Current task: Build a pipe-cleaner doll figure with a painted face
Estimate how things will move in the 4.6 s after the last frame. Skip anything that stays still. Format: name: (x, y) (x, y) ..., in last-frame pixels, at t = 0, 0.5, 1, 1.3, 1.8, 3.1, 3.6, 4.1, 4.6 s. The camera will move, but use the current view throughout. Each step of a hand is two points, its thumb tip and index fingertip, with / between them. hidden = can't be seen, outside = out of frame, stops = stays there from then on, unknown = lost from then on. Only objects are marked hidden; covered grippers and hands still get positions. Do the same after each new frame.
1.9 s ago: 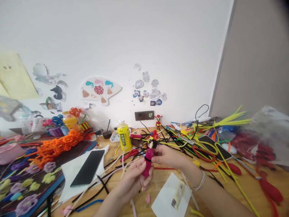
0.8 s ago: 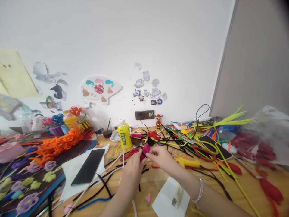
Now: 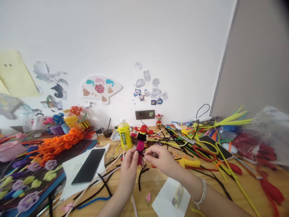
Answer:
magenta pipe-cleaner doll with painted face: (140, 148) (146, 150) (146, 149) (146, 148) (140, 147) (146, 147) (147, 149) (148, 147) (144, 146)
left hand: (140, 152)/(141, 153) (143, 153)/(146, 157) (142, 153)/(144, 152) (146, 157)/(145, 152) (140, 153)/(140, 150) (146, 157)/(147, 152) (147, 157)/(151, 158) (149, 159)/(145, 152) (145, 155)/(147, 153)
right hand: (146, 157)/(144, 159) (147, 154)/(145, 150) (145, 155)/(145, 153) (145, 153)/(143, 152) (146, 157)/(145, 163) (148, 156)/(144, 152) (148, 156)/(144, 154) (146, 155)/(147, 155) (146, 154)/(144, 152)

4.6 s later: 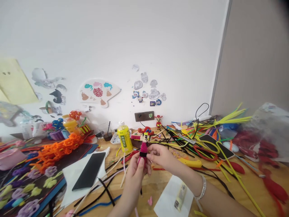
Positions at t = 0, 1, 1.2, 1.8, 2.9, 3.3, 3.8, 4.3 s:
magenta pipe-cleaner doll with painted face: (144, 148) (143, 155) (143, 155) (144, 151) (143, 154) (143, 154) (143, 154) (141, 156)
left hand: (144, 157)/(146, 156) (147, 158)/(148, 157) (147, 159)/(151, 155) (144, 156)/(145, 149) (149, 159)/(150, 159) (149, 160)/(150, 159) (150, 161)/(152, 158) (149, 162)/(149, 159)
right hand: (145, 156)/(144, 154) (151, 158)/(149, 159) (150, 157)/(149, 157) (146, 158)/(145, 149) (152, 156)/(150, 157) (151, 155)/(149, 157) (151, 156)/(149, 158) (151, 153)/(152, 154)

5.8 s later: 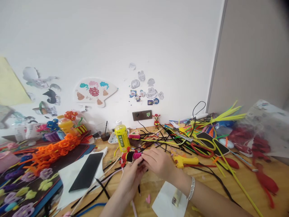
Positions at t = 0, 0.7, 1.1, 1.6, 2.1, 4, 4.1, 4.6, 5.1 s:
magenta pipe-cleaner doll with painted face: (136, 157) (137, 159) (143, 167) (136, 162) (136, 166) (144, 154) (144, 155) (145, 156) (146, 156)
left hand: (143, 157)/(144, 158) (145, 157)/(143, 154) (143, 160)/(140, 157) (144, 162)/(144, 157) (142, 163)/(136, 154) (146, 160)/(145, 155) (145, 160)/(144, 155) (146, 163)/(144, 158) (150, 163)/(148, 158)
right hand: (145, 161)/(141, 157) (145, 152)/(145, 151) (146, 154)/(146, 154) (146, 156)/(144, 150) (145, 155)/(144, 153) (156, 158)/(154, 154) (185, 141)/(182, 139) (213, 140)/(208, 135) (226, 149)/(222, 142)

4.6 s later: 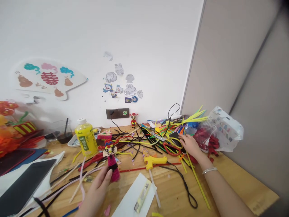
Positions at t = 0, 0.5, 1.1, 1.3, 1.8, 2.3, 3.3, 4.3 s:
magenta pipe-cleaner doll with painted face: (112, 161) (112, 162) (113, 161) (113, 162) (113, 161) (114, 162) (116, 163) (119, 171)
left hand: (111, 169)/(111, 164) (114, 170)/(115, 164) (114, 171)/(113, 165) (114, 171)/(114, 165) (113, 171)/(113, 164) (113, 172)/(113, 167) (115, 174)/(116, 166) (125, 181)/(126, 176)
right hand: (182, 140)/(179, 136) (191, 148)/(189, 142) (186, 142)/(187, 141) (176, 146)/(178, 145) (165, 148)/(169, 149) (164, 150)/(167, 151) (153, 150)/(150, 151) (126, 180)/(121, 175)

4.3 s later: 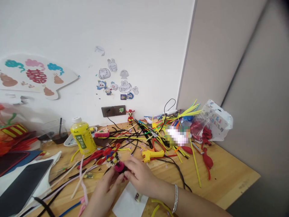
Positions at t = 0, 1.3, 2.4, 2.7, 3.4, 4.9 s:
magenta pipe-cleaner doll with painted face: (118, 166) (116, 169) (111, 163) (111, 163) (111, 167) (110, 169)
left hand: (125, 174)/(126, 170) (124, 175)/(121, 179) (120, 167)/(117, 171) (121, 167)/(117, 172) (121, 169)/(120, 169) (124, 170)/(122, 169)
right hand: (126, 173)/(120, 169) (125, 176)/(117, 166) (185, 141)/(182, 132) (184, 138)/(181, 132) (118, 178)/(117, 167) (126, 168)/(121, 171)

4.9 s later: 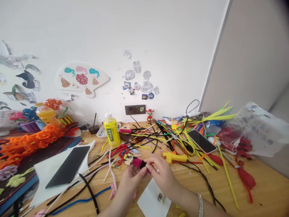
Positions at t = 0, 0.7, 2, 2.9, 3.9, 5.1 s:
magenta pipe-cleaner doll with painted face: (136, 162) (130, 161) (129, 161) (129, 161) (129, 160) (131, 164)
yellow hot glue gun: (174, 157) (169, 157) (169, 152) stops
left hand: (150, 166)/(147, 164) (141, 165)/(140, 164) (141, 166)/(138, 160) (142, 166)/(138, 159) (142, 167)/(139, 161) (144, 171)/(140, 163)
right hand: (150, 164)/(146, 166) (175, 155)/(167, 150) (170, 155)/(167, 160) (168, 156)/(168, 161) (169, 155)/(168, 160) (163, 154)/(161, 149)

